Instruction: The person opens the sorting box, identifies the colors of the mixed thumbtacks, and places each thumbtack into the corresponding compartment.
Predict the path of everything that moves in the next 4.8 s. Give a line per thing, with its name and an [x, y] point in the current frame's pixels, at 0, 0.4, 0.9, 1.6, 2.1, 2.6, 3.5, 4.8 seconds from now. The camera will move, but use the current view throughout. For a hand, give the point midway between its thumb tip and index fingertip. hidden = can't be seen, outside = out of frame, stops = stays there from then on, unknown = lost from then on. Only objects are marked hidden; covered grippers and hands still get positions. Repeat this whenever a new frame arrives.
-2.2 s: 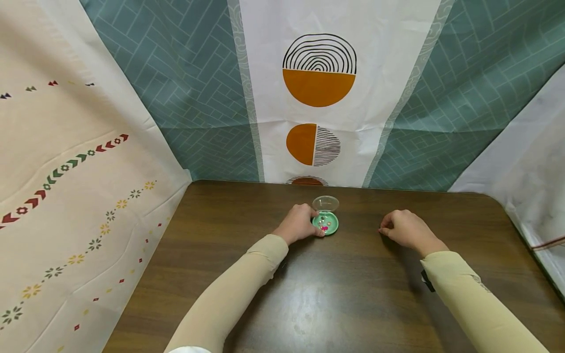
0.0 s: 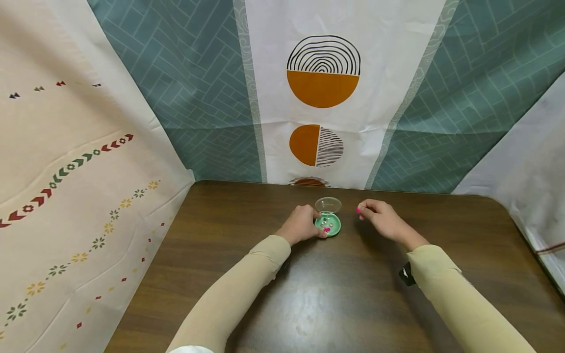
pink thumbtack: [358, 212] [344, 214] [332, 221] [329, 227] stops
pink thumbtack: hidden hidden [398, 231] [398, 231] [398, 231] [398, 231] [399, 231] [403, 209]
right hand: [357, 210] [341, 213] [329, 222] [328, 226] [340, 221] [377, 206] [398, 232] [402, 212]

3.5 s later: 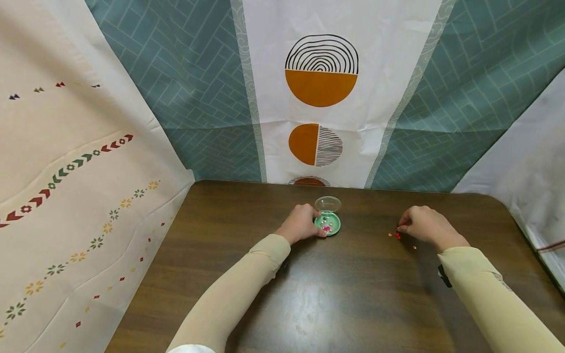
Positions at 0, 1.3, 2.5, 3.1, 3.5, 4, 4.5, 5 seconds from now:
pink thumbtack: [398, 229] [402, 208] [359, 208] [333, 219] [328, 225] stops
right hand: [397, 231] [401, 210] [358, 209] [332, 221] [328, 226] [339, 218] [407, 217] [402, 233]

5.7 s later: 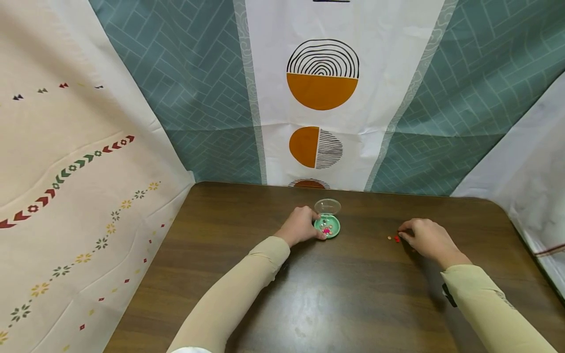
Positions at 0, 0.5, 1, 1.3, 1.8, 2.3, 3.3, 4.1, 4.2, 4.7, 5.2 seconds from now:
red thumbtack: [399, 233] [399, 233] [400, 233] [400, 232] [401, 231] [380, 217] [335, 218] [332, 226] stops
right hand: [399, 235] [399, 236] [401, 236] [399, 236] [400, 232] [376, 218] [333, 219] [339, 217] [346, 215] [386, 225] [390, 241]

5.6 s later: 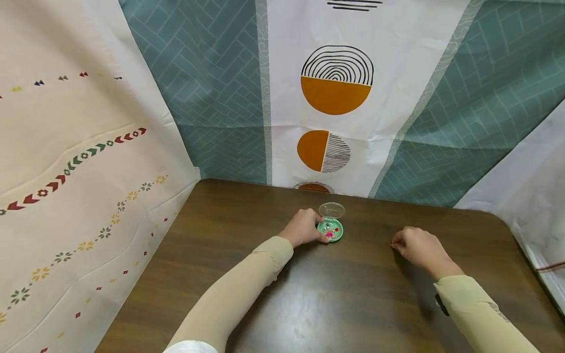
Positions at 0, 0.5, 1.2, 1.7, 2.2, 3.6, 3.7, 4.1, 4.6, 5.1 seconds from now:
red thumbtack: [392, 244] [392, 245] [381, 233] [361, 215] [345, 222] [337, 222] [335, 226] stops
right hand: [391, 248] [391, 249] [379, 235] [359, 217] [342, 224] [338, 224] [340, 224] [363, 226] [396, 233] [415, 259]

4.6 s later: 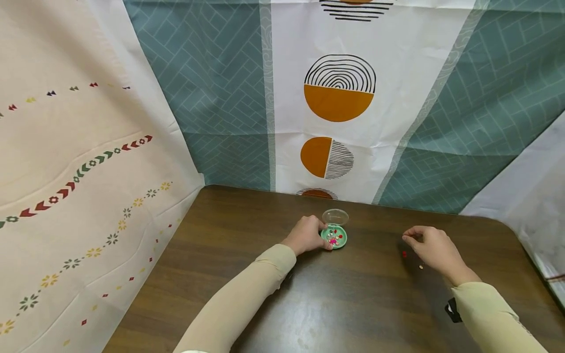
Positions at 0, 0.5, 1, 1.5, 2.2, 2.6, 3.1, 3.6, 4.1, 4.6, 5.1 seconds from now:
red thumbtack: [421, 267] [421, 267] [422, 267] [422, 265] [401, 240] [380, 230] [364, 224] [352, 228] [342, 227] [340, 229] [339, 231]
right hand: [400, 239] [420, 265] [423, 271] [422, 268] [400, 239] [379, 229] [363, 224] [350, 228] [341, 229] stops

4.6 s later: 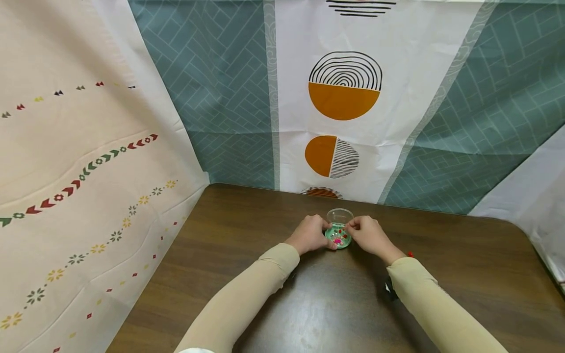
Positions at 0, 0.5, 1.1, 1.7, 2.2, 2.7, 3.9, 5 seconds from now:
right hand: [344, 229] [345, 228] [374, 226] [409, 240] [414, 255] [409, 258] [404, 254] [402, 258]

